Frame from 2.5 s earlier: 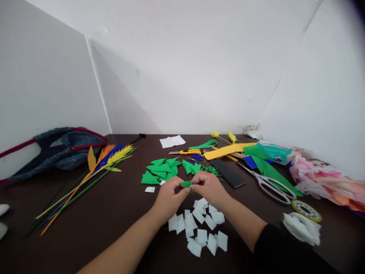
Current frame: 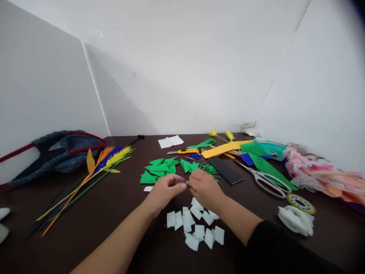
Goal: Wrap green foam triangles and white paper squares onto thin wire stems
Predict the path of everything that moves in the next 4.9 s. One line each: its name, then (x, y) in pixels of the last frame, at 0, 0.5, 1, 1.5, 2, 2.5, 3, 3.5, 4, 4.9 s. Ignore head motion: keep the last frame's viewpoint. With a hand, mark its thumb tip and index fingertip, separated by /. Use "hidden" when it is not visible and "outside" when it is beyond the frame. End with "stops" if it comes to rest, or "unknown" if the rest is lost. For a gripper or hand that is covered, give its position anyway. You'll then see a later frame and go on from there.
left hand: (183, 182)/(184, 182) (183, 188)/(183, 190) (186, 188)/(186, 194) (189, 188)/(189, 193) (183, 183)/(182, 189) (182, 184)/(182, 190) (185, 183)/(181, 187) (186, 185)/(183, 189) (186, 186)/(182, 192) (187, 188)/(183, 194)
right hand: (189, 184)/(190, 189) (188, 186)/(185, 188) (189, 187)/(184, 189) (192, 185)/(188, 187) (294, 222)/(288, 213) (284, 201)/(285, 200) (180, 185)/(178, 181) (185, 180)/(190, 185) stops

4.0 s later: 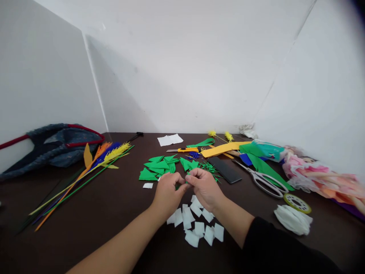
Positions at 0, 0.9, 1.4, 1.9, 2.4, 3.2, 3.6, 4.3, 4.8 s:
twisted green foam piece: hidden (187, 183) (191, 183) (191, 178) (193, 182) (190, 181) (192, 181) (195, 180) (196, 180)
left hand: (188, 183)/(183, 188) (188, 185)/(184, 190) (191, 186)/(187, 192) (191, 183)/(189, 190) (193, 186)/(191, 192) (190, 184)/(189, 191) (191, 183)/(190, 191) (194, 183)/(194, 193) (194, 184)/(196, 193)
right hand: (187, 177)/(192, 179) (187, 177)/(192, 179) (190, 174)/(198, 178) (194, 173)/(192, 173) (193, 170)/(199, 175) (187, 174)/(196, 180) (194, 174)/(191, 175) (195, 171)/(193, 172) (194, 170)/(203, 177)

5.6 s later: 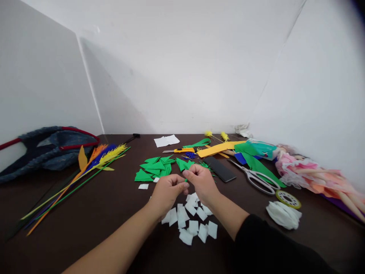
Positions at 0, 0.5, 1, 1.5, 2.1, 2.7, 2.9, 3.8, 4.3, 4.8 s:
twisted green foam piece: (186, 180) (187, 180) (190, 179) (187, 180) (185, 179) (183, 175) (183, 174) hidden hidden hidden
left hand: (188, 184)/(185, 190) (188, 185)/(187, 193) (188, 186)/(186, 195) (186, 185)/(184, 194) (180, 186)/(176, 194) (182, 176)/(183, 178) (184, 177)/(184, 181) (183, 185)/(178, 188) (187, 184)/(186, 187) (188, 184)/(185, 190)
right hand: (184, 171)/(190, 177) (186, 171)/(192, 177) (190, 165)/(192, 174) (187, 172)/(193, 175) (186, 169)/(194, 176) (179, 189)/(180, 187) (191, 171)/(183, 170) (182, 177)/(186, 182) (183, 175)/(191, 180) (183, 177)/(190, 181)

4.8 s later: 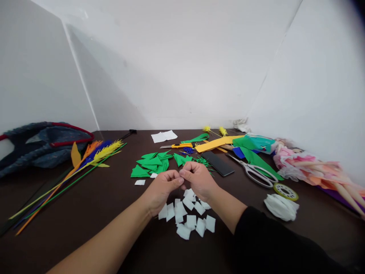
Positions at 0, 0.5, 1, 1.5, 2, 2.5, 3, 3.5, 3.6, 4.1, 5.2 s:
twisted green foam piece: hidden hidden hidden hidden (182, 175) (186, 173) (190, 172) (185, 173) (186, 173) hidden hidden
left hand: (185, 179)/(181, 185) (182, 178)/(177, 183) (183, 179)/(178, 184) (181, 180)/(177, 185) (183, 179)/(179, 183) (181, 180)/(177, 187) (184, 173)/(186, 177) (185, 176)/(184, 182) (185, 176)/(184, 183) (183, 179)/(182, 184) (168, 172)/(166, 179)
right hand: (180, 172)/(187, 176) (178, 170)/(186, 176) (180, 171)/(183, 176) (178, 170)/(187, 178) (185, 166)/(181, 172) (179, 173)/(186, 180) (190, 161)/(197, 168) (187, 165)/(186, 168) (186, 166)/(189, 170) (196, 159)/(202, 166) (280, 210)/(271, 204)

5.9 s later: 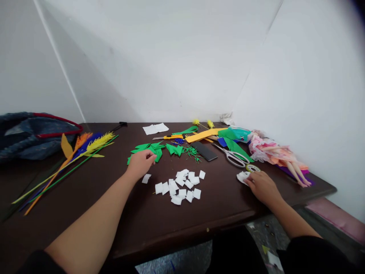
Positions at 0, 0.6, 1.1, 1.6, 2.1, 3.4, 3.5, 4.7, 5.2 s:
green foam triangle: hidden hidden hidden (169, 148) (169, 148) (167, 148) (166, 149) (165, 158) (166, 157)
left hand: (155, 156)/(155, 161) (157, 157)/(156, 163) (149, 154)/(149, 157) (149, 155)/(149, 159) (151, 157)/(151, 161) (162, 150)/(166, 156) (161, 149)/(165, 155) (170, 161)/(166, 146) (163, 153)/(163, 160)
right hand: (247, 179)/(250, 183) (207, 173)/(208, 176) (185, 155)/(184, 156) (180, 153)/(181, 154) (176, 161)/(175, 158) (174, 149)/(175, 149) (174, 150)/(175, 151) (172, 156)/(172, 149) (174, 153)/(173, 148)

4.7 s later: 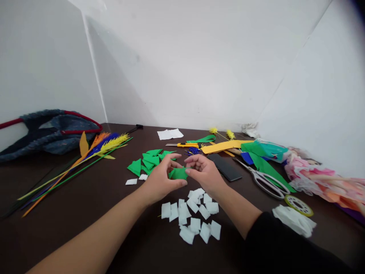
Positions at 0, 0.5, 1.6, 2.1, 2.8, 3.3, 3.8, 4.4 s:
green foam triangle: (179, 174) (179, 174) (183, 190) (183, 190) (183, 190) (183, 190) (183, 190) hidden
white paper square: hidden hidden hidden (198, 195) (198, 182) (200, 174) (192, 171) (197, 176)
left hand: (183, 178)/(180, 157) (176, 166)/(175, 175) (175, 177)/(173, 180) (189, 196)/(194, 196) (198, 186)/(197, 183) (197, 178)/(195, 178) (194, 173)/(191, 174) (193, 178)/(192, 181)
right hand: (187, 171)/(187, 163) (189, 167)/(189, 161) (205, 191)/(203, 194) (205, 191)/(202, 194) (203, 181)/(201, 182) (203, 172)/(203, 171) (198, 171)/(196, 171) (198, 172)/(198, 174)

